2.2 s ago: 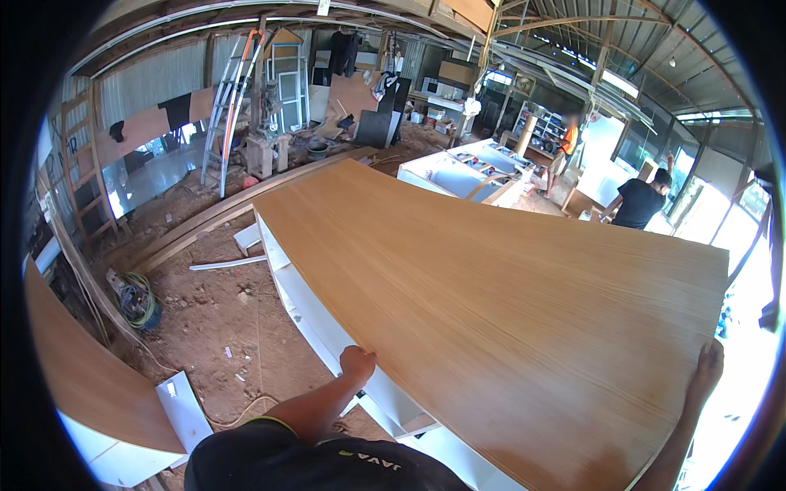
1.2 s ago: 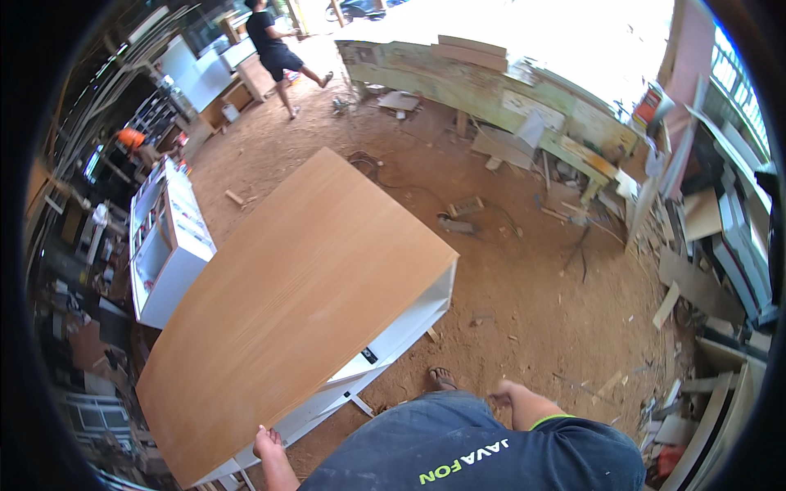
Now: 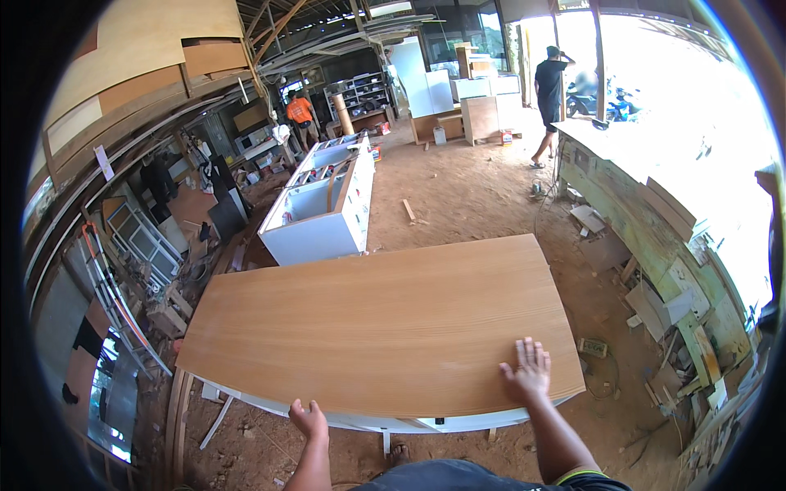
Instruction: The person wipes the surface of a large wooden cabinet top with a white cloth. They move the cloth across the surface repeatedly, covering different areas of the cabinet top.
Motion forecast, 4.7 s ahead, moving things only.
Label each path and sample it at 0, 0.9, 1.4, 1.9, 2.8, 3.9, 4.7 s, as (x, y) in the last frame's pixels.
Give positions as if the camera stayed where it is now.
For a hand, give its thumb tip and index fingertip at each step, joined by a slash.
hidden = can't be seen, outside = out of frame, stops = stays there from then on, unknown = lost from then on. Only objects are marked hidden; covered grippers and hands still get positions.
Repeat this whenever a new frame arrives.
left hand: (311, 403)/(298, 400) (367, 397)/(349, 375) (343, 395)/(327, 371) (346, 401)/(330, 375) (513, 359)/(507, 331) (454, 369)/(429, 340) (429, 377)/(415, 350)
right hand: (504, 364)/(523, 340) (364, 359)/(376, 331) (512, 267)/(535, 255) (532, 249)/(542, 258) (573, 333)/(576, 342) (581, 328)/(582, 337) (562, 324)/(564, 330)

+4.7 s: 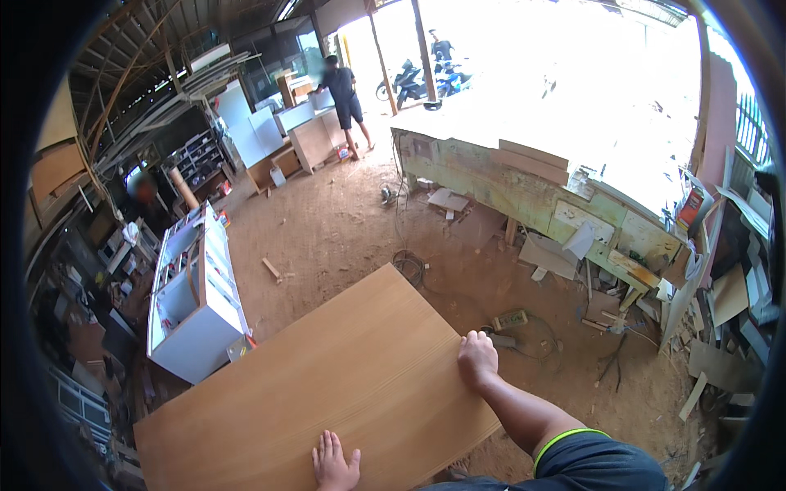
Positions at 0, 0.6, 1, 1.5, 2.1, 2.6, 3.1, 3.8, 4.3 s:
left hand: (361, 453)/(333, 433) (367, 455)/(341, 434) (379, 448)/(349, 428) (287, 474)/(259, 466) (303, 469)/(276, 455) (186, 419)/(175, 411) (154, 477)/(152, 484) unknown
right hand: (464, 339)/(470, 342) (473, 336)/(481, 338) (478, 333)/(486, 334) (490, 320)/(497, 324) (317, 474)/(317, 439) (347, 472)/(343, 440) (358, 467)/(341, 440) (323, 466)/(324, 437) outside/(272, 478)

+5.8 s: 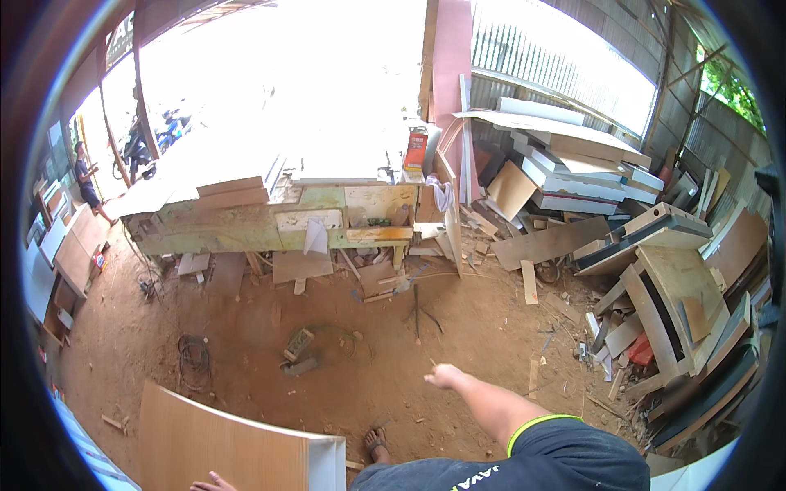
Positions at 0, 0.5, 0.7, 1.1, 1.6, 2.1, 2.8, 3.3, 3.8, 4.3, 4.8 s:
white cloth: (442, 194) (442, 194) (442, 194) (437, 178) (429, 222) (463, 276) (603, 438) (646, 391) (583, 456) (516, 377) (522, 431)
left hand: (212, 472)/(193, 481) (339, 391)/(317, 384) (354, 377)/(354, 385) (359, 349)/(352, 349) (386, 342)/(369, 335) (443, 325)/(437, 327) (614, 415)/(610, 415) (672, 430)/(684, 449) (562, 456)/(556, 486) (595, 389)/(531, 416) outside
right hand: (423, 380)/(434, 378) (433, 317)/(436, 327) (441, 277)/(444, 287) (432, 211)/(443, 214) (423, 310)/(422, 315) (432, 309)/(425, 309) outside (568, 391)/(557, 397) (532, 396)/(530, 414) (476, 418)/(471, 427) (488, 373)/(478, 385)

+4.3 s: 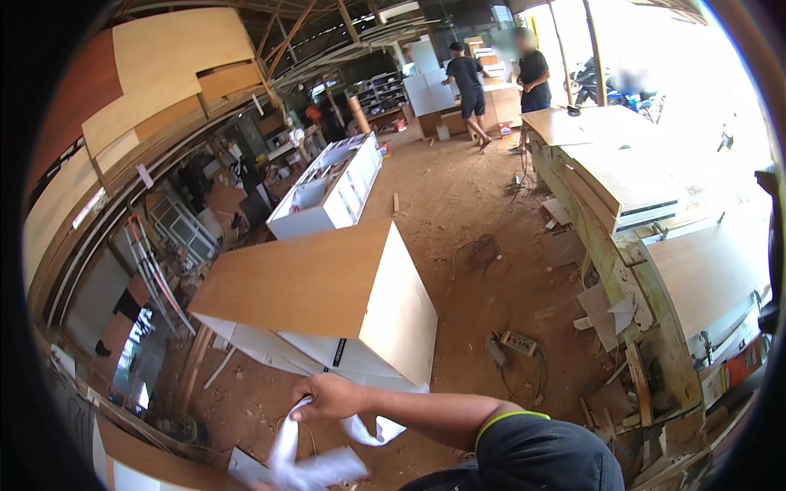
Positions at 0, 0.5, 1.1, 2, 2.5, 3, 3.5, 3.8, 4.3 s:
white cloth: (301, 460) (264, 436) (275, 461) (229, 353) (289, 297) (243, 310) (212, 313) (207, 309) (223, 303)
left hand: (228, 468)/(257, 433) (237, 427)/(258, 413) (266, 456)/(301, 454) (254, 366)/(266, 362) (257, 331)/(263, 338) (259, 333)/(270, 333) (237, 334)/(251, 325) (235, 333)/(249, 326) (241, 339)/(257, 333)
right hand: (303, 429)/(303, 426) (351, 470)/(354, 464) (278, 425)/(280, 420) (252, 363)/(253, 357) (330, 335)/(336, 323) (284, 331)/(284, 327) (243, 326)/(245, 324) (216, 315)/(218, 313) (243, 318)/(245, 316)

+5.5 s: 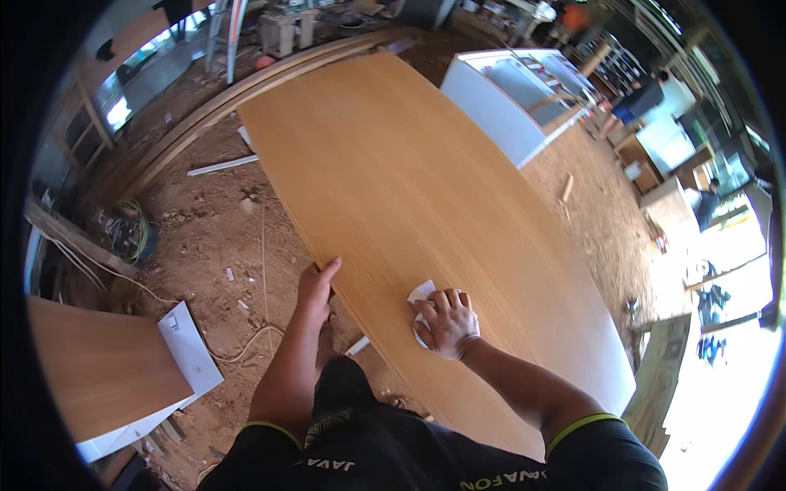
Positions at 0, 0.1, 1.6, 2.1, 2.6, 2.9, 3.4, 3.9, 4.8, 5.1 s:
white cloth: (424, 304) (415, 292) (421, 197) (588, 372) (600, 386) (572, 285) (427, 110) (404, 100) (606, 346) (615, 391)
left hand: (338, 258)/(336, 253) (333, 247)/(335, 243) (347, 256)/(325, 222) (477, 359)/(479, 318) (386, 247)/(372, 211) (384, 228)/(378, 188) (364, 227)/(367, 185) (344, 218)/(348, 180) (421, 270)/(413, 227) (420, 276)/(413, 232)
right hand: (417, 325)/(417, 306) (406, 304)/(405, 282) (403, 210)/(413, 188) (575, 372)/(587, 366) (596, 375)/(607, 379) (561, 274)/(577, 277) (404, 106)/(422, 100) (385, 91)/(403, 89) (605, 336)/(613, 339) (613, 380)/(619, 384)

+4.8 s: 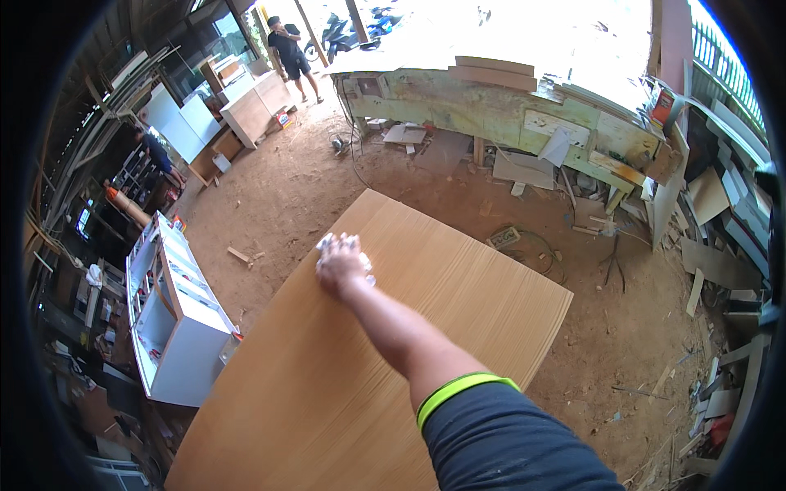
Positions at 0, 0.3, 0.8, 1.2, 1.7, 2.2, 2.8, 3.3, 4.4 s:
white cloth: (338, 250) (398, 203) (348, 362) (339, 476) (460, 310) (458, 229) (262, 403) (364, 214) (474, 239)
left hand: outside outside (331, 479)/(296, 477) (322, 482)/(297, 467) outside/(290, 484) outside (357, 436)/(317, 430) (342, 444)/(300, 436) (331, 438)/(294, 428)
right hand: (323, 263)/(330, 240) (381, 218)/(389, 198) (334, 381)/(332, 350) outside/(332, 473) (447, 324)/(455, 294) (441, 240)/(451, 216) (261, 421)/(252, 402) (348, 221)/(359, 203) (461, 249)/(472, 228)

